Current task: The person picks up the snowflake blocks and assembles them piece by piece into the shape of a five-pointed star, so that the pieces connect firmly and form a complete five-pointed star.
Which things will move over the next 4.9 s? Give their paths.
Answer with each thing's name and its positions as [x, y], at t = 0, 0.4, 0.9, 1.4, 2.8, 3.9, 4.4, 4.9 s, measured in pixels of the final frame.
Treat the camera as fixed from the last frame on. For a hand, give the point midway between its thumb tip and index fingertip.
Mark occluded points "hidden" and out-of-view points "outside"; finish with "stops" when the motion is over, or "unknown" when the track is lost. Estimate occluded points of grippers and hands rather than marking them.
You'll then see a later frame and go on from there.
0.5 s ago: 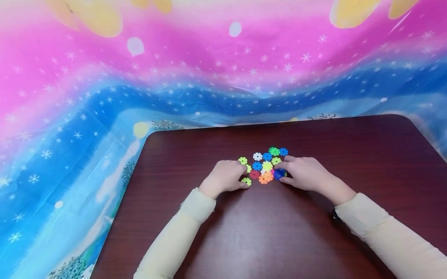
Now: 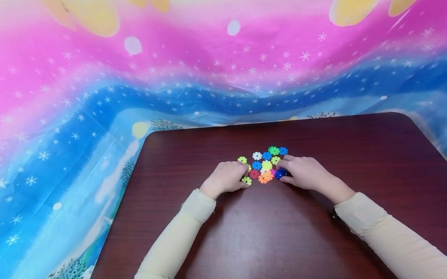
yellow-green snowflake block: [247, 181] [250, 183] [256, 179] [260, 178] [261, 169] [257, 167] [260, 168] [262, 169]
dark blue snowflake block: [280, 174] [281, 176] [276, 174] [271, 175] [268, 167] [265, 163] [267, 165] [269, 166]
blue snowflake block: [281, 168] [281, 168] [281, 168] [281, 168] [281, 168] [282, 169] [275, 170] [271, 172]
left hand: [248, 183] [252, 184] [258, 179] [262, 177] [262, 169] [258, 166] [261, 168] [263, 169]

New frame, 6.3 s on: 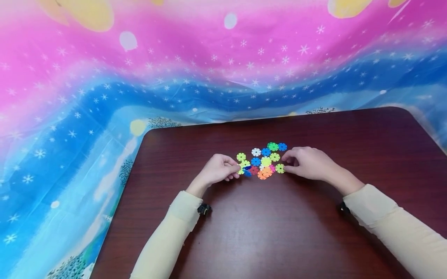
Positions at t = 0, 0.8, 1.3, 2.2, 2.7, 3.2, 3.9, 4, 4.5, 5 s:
yellow-green snowflake block: [242, 169] [231, 174] stops
dark blue snowflake block: [247, 167] [238, 172] stops
blue snowflake block: [247, 174] [237, 179] stops
yellow-green snowflake block: [280, 168] [282, 169] [283, 170] [284, 167] [281, 164] [276, 165] [273, 166] [273, 166] [271, 166] [267, 159]
yellow-green snowflake block: [241, 157] [241, 157] [241, 157] [241, 156] [246, 155] [261, 163] [264, 165] [264, 165] [264, 166] [260, 162]
left hand: [243, 169] [230, 169] [238, 156] [243, 156] [248, 155] [261, 163] [265, 165] [265, 166] [265, 166] [260, 161]
right hand: [286, 167] [285, 170] [286, 170] [289, 169] [286, 167] [282, 169] [279, 170] [279, 170] [276, 171] [273, 170]

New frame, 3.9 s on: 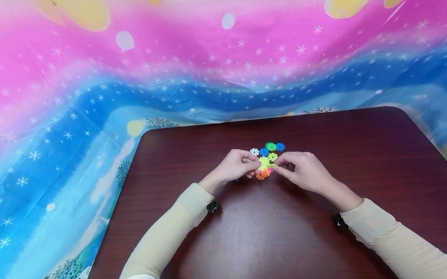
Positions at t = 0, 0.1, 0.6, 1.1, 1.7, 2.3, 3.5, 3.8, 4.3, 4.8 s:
yellow-green snowflake block: [271, 166] [271, 166] [269, 166] [266, 159] [260, 157] [262, 157] [265, 160] [266, 160] [253, 166] [246, 185]
yellow-green snowflake block: [263, 165] [263, 165] [262, 166] [258, 162] [252, 158] [255, 160] [259, 163] [260, 164] [247, 168] [239, 183]
orange snowflake block: [265, 173] [265, 173] [265, 173] [265, 173] [266, 170] [267, 165] [266, 164] [267, 165] [254, 172] [244, 190]
left hand: [264, 165] [264, 165] [263, 166] [258, 161] [253, 159] [256, 160] [261, 163] [261, 165] [248, 170] [241, 185]
right hand: [277, 170] [277, 170] [274, 170] [271, 170] [268, 172] [270, 169] [271, 169] [270, 170] [276, 165] [278, 157]

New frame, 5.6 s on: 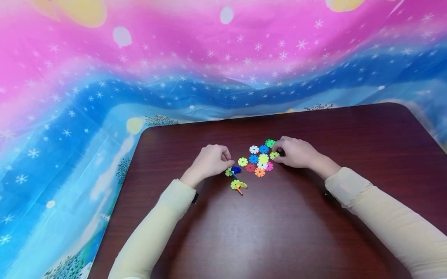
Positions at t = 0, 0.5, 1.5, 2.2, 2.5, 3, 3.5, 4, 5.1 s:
yellow-green snowflake block: [242, 161] [243, 162] [247, 154] [259, 158] [260, 159] [261, 161] [240, 155] [236, 156] [251, 156]
yellow-green snowflake block: [275, 156] [275, 154] [277, 154] [270, 157] [269, 157] [268, 159] [246, 151] [243, 153] [257, 152]
left hand: [234, 163] [244, 159] [249, 152] [259, 158] [260, 159] [261, 160] [241, 154] [237, 155] [251, 155]
right hand: [275, 157] [277, 155] [281, 157] [274, 161] [274, 161] [272, 162] [271, 159] [264, 160] [265, 161]

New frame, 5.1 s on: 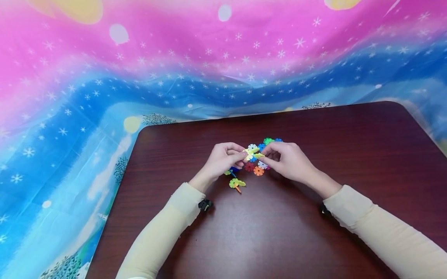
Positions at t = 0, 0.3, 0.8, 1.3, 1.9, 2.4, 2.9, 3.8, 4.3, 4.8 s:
yellow-green snowflake block: [249, 155] [251, 156] [252, 156] [236, 151] [230, 158] [228, 158] hidden hidden hidden hidden
yellow-green snowflake block: [256, 150] [257, 151] [257, 150] [243, 147] [235, 156] [233, 155] hidden hidden hidden hidden
yellow-green snowflake block: [259, 157] [259, 157] [259, 156] [243, 152] [235, 161] [233, 161] hidden hidden hidden hidden
white snowflake block: [263, 164] [263, 164] [263, 164] [263, 164] [263, 164] [267, 163] [273, 161] stops
left hand: [249, 154] [251, 154] [253, 156] [237, 150] [230, 157] [225, 157] [238, 153] [253, 171] [254, 169] [257, 165]
right hand: [263, 160] [263, 160] [262, 161] [268, 159] [265, 165] [268, 165] [277, 161] stops

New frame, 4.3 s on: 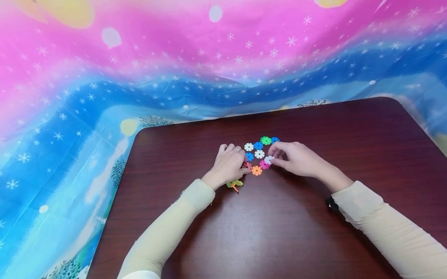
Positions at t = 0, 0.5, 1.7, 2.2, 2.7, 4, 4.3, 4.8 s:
white snowflake block: [269, 160] [269, 161] [263, 157] [257, 154] [256, 152] [258, 150] [258, 151] [241, 154]
red snowflake block: [248, 166] [250, 164] [255, 158] [251, 158] [250, 157] [253, 157] [253, 158] [236, 159]
pink snowflake block: [265, 164] [265, 164] [265, 164] [265, 164] [265, 165] [258, 157] [258, 158] [243, 160]
left hand: [250, 169] [254, 164] [259, 158] [253, 155] [252, 154] [254, 154] [255, 155] [238, 156]
right hand: [273, 160] [273, 161] [269, 160] [269, 163] [267, 166] [265, 161] [263, 162] [261, 166]

